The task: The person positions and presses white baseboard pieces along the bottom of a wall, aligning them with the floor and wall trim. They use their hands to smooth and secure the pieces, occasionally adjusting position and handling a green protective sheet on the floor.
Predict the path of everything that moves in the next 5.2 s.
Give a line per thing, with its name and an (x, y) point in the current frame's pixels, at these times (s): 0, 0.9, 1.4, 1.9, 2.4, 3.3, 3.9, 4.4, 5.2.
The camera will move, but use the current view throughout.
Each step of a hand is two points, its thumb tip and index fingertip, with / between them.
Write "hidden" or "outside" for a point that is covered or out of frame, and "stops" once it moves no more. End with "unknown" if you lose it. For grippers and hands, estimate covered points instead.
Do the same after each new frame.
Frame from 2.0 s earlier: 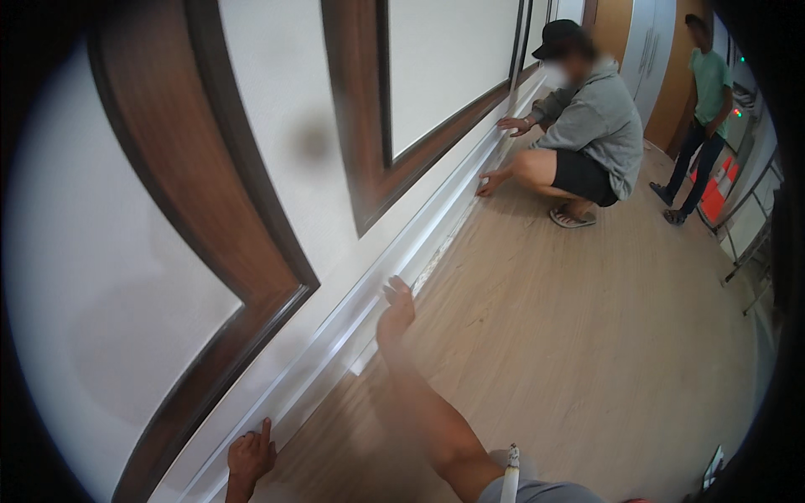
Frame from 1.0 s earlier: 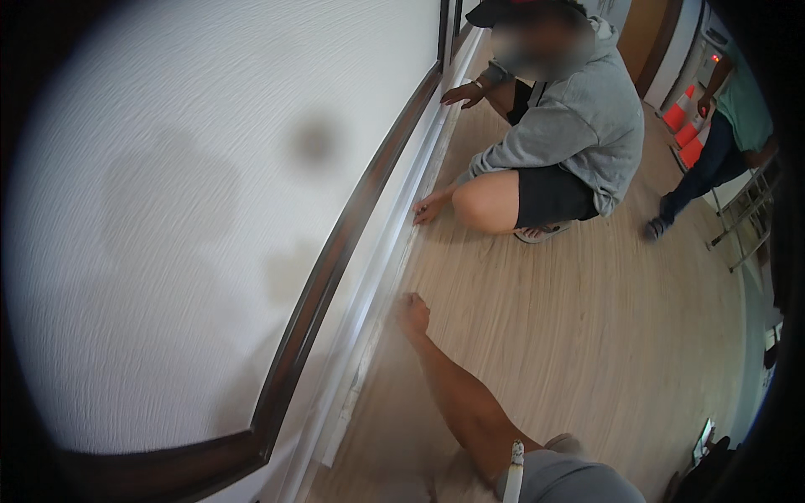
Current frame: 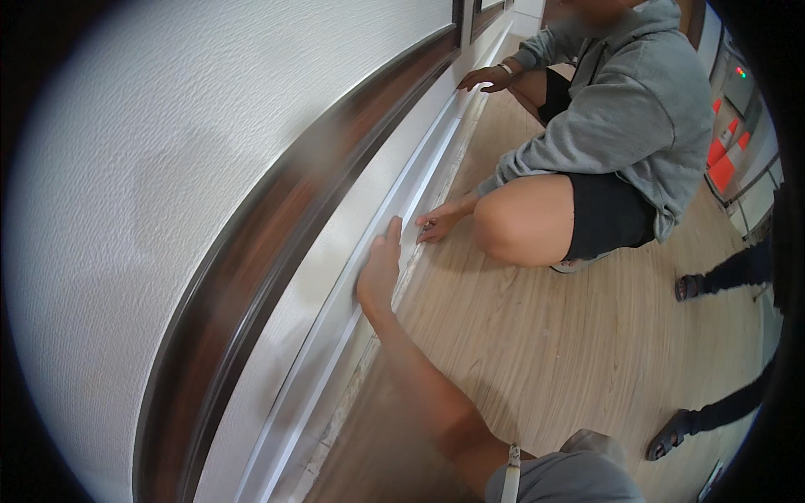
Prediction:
long white baseboard: (333, 333) (338, 344) (341, 347) (343, 341) (343, 342) (344, 346) (321, 388) (303, 404) (278, 475)
right hand: (379, 238)/(395, 219) (385, 236)/(399, 217) (398, 233)/(412, 215) (394, 215)/(405, 201) (397, 214)/(408, 201) (399, 218)/(409, 201) (358, 294)/(365, 272) (335, 325)/(351, 299) (282, 425)/(304, 386)

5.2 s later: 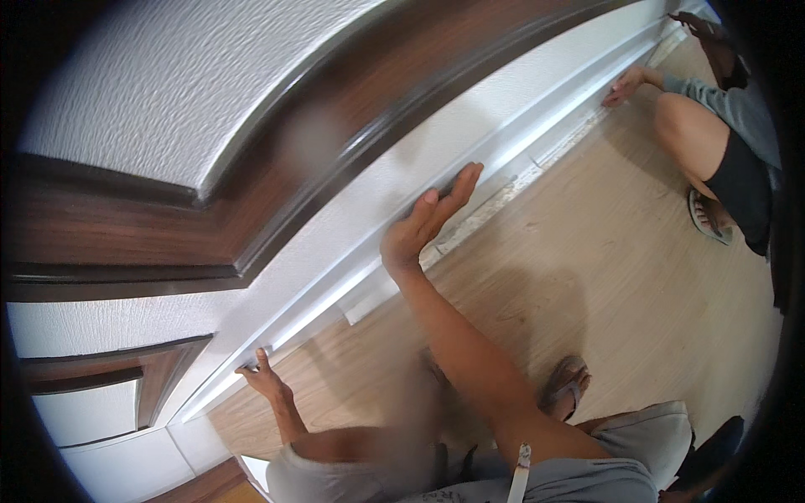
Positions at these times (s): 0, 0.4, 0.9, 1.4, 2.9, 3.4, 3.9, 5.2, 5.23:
long white baseboard: (377, 258) (377, 273) (377, 254) (359, 285) (381, 239) (380, 239) (356, 268) (397, 250) (402, 244)
left hand: (258, 350)/(239, 359) (260, 355)/(240, 358) (264, 348)/(242, 363) (267, 351)/(245, 357) (353, 438)/(331, 438) (296, 386)/(283, 371) (286, 328)/(289, 347) (286, 341)/(300, 328) (293, 335)/(310, 321)
right hand: (455, 175)/(488, 153) (440, 197)/(473, 168) (438, 189)/(475, 164) (395, 226)/(445, 194) (407, 207)/(443, 179) (409, 201)/(446, 178) (437, 189)/(465, 166) (384, 362)/(391, 343) (383, 362)/(391, 343)

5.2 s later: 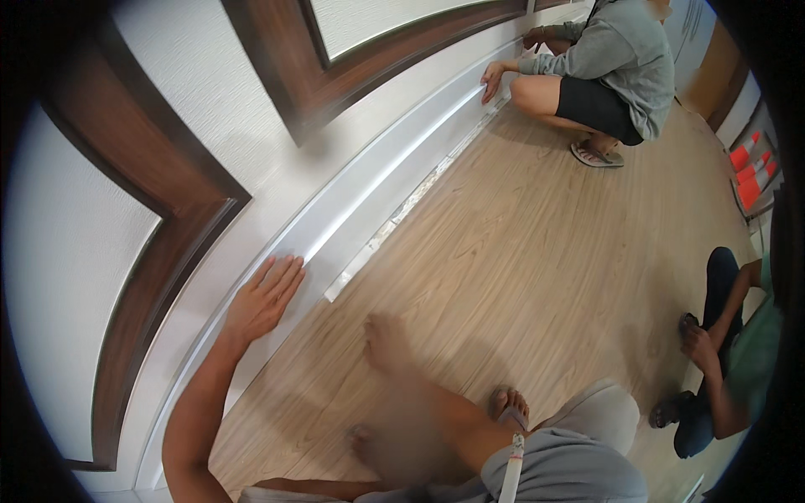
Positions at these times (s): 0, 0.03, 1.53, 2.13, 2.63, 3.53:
long white baseboard: (371, 179) (373, 177) (351, 191) (335, 209) stops
lit cigarette: (513, 470) (513, 470) (544, 391) (403, 280) (396, 287) (463, 249)
left hand: (279, 293)/(294, 269) (285, 287)/(303, 262) (313, 261)/(311, 222) (317, 251)/(316, 214) (315, 248)/(317, 213) (313, 262)/(309, 219)
right hand: (368, 342)/(370, 323) (367, 342)/(369, 323) (459, 443)/(383, 423) (382, 311)/(378, 300) (373, 325)/(372, 307) (432, 280)/(436, 257)

